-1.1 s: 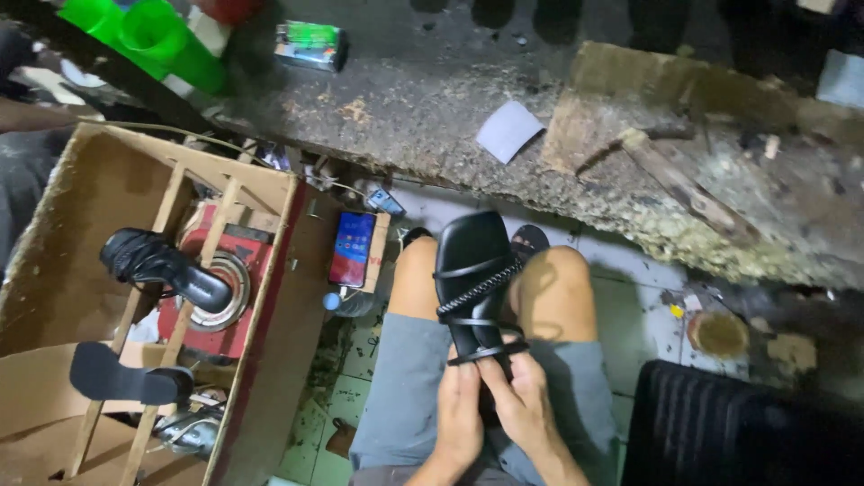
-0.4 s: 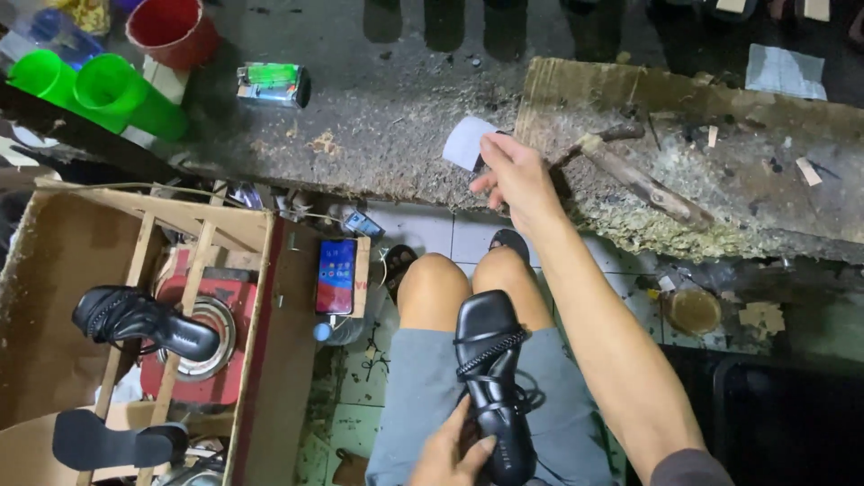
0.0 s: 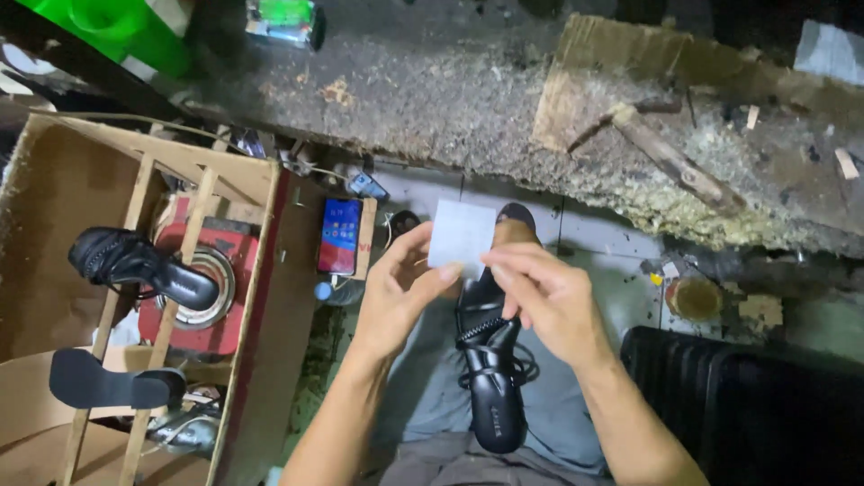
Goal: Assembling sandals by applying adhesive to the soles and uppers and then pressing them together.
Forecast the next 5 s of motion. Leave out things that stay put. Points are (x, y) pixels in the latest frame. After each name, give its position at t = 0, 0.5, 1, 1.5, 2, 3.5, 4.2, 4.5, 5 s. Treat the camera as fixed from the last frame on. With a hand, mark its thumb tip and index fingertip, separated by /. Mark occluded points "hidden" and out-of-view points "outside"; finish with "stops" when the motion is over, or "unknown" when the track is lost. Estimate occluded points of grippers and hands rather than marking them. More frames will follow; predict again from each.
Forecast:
black strappy sandal: (490, 358) (490, 358) (490, 358) (490, 358) (490, 358) (490, 358) (497, 342) (489, 355) (489, 351)
white sticker sheet: (462, 238) (487, 282) (488, 283) (498, 265) (557, 209) (506, 112) stops
tiny sticker: hidden hidden hidden hidden hidden (532, 270) (533, 334) (518, 376) (502, 386)
left hand: (464, 271)/(442, 234) (503, 292)/(496, 301) (499, 288)/(488, 295) (503, 270)/(493, 269) (568, 211)/(566, 205) (519, 278)/(536, 275) (512, 423)/(485, 369) (476, 410)/(493, 376) (491, 392)/(491, 379)
right hand: (503, 273)/(489, 260) (522, 286)/(513, 282) (521, 283)/(513, 281) (534, 259)/(529, 260) (587, 212)/(586, 197) (544, 279)/(562, 239) (544, 343)/(553, 308) (525, 382)/(530, 347) (511, 391)/(516, 359)

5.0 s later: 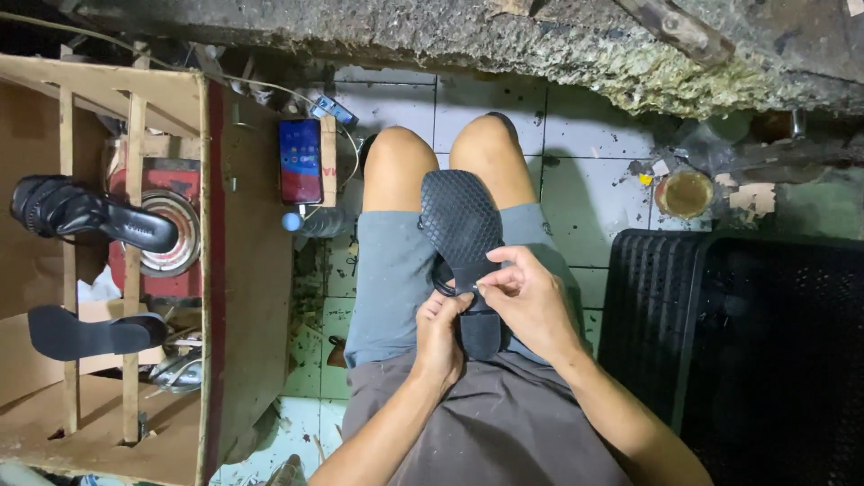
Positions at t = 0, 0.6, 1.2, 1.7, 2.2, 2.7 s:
black strappy sandal: (467, 259) (464, 260) (453, 256) (449, 224) (446, 204) (472, 258)
left hand: (469, 297)/(468, 284) (469, 289)/(469, 278) (438, 277)/(456, 276) (444, 281)/(451, 275) (430, 245)/(450, 256) (454, 284)/(459, 293)
right hand: (484, 289)/(489, 258) (489, 283)/(498, 252) (479, 281)/(497, 270) (500, 290)/(460, 253) (460, 256)/(455, 260) (546, 301)/(584, 192)

